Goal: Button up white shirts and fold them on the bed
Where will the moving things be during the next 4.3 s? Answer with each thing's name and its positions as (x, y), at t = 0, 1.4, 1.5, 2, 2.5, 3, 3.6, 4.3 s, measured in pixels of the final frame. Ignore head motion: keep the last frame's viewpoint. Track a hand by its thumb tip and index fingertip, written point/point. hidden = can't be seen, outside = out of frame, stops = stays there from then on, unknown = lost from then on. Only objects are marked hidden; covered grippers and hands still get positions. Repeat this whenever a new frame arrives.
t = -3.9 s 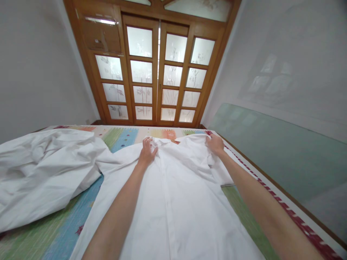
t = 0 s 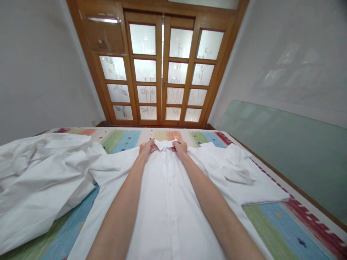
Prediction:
left hand: (157, 141)/(156, 142) (158, 150)/(161, 140) (159, 151)/(163, 141) (161, 150)/(166, 143) (162, 150)/(164, 145) stops
right hand: (173, 144)/(172, 143) (174, 146)/(169, 142) (173, 146)/(170, 144) (166, 151)/(165, 148) (169, 148)/(168, 148) (168, 149)/(167, 147) (166, 145)/(166, 147) (165, 148)/(163, 148)

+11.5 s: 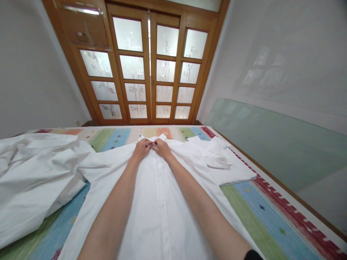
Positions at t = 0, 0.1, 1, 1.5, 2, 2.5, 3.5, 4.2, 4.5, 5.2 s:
left hand: (151, 145)/(154, 144) (151, 145)/(154, 144) (150, 145)/(153, 145) (150, 146)/(153, 145) (151, 145)/(154, 144) (152, 145)/(156, 144) (152, 144)/(154, 143) (153, 145)/(153, 143) (153, 144)/(153, 141) (149, 148)/(146, 147)

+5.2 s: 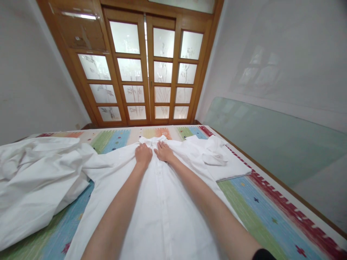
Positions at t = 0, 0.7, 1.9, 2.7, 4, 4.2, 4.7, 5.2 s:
white button-up shirt: (162, 194) (162, 204) (163, 200) stops
left hand: (148, 148)/(146, 147) (148, 166)/(146, 157) (154, 157)/(155, 156) (154, 156)/(154, 157) (152, 156)/(150, 153) stops
right hand: (155, 150)/(156, 144) (157, 171)/(156, 160) (158, 152)/(158, 154) (158, 154)/(156, 157) stops

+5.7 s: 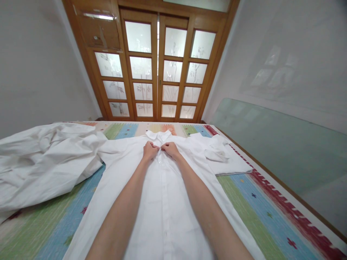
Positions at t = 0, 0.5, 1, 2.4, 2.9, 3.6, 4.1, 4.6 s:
left hand: (158, 149)/(154, 145) (159, 148)/(157, 147) (160, 150)/(158, 148) (159, 150)/(158, 148) (158, 150)/(157, 146) (157, 148)/(158, 150) stops

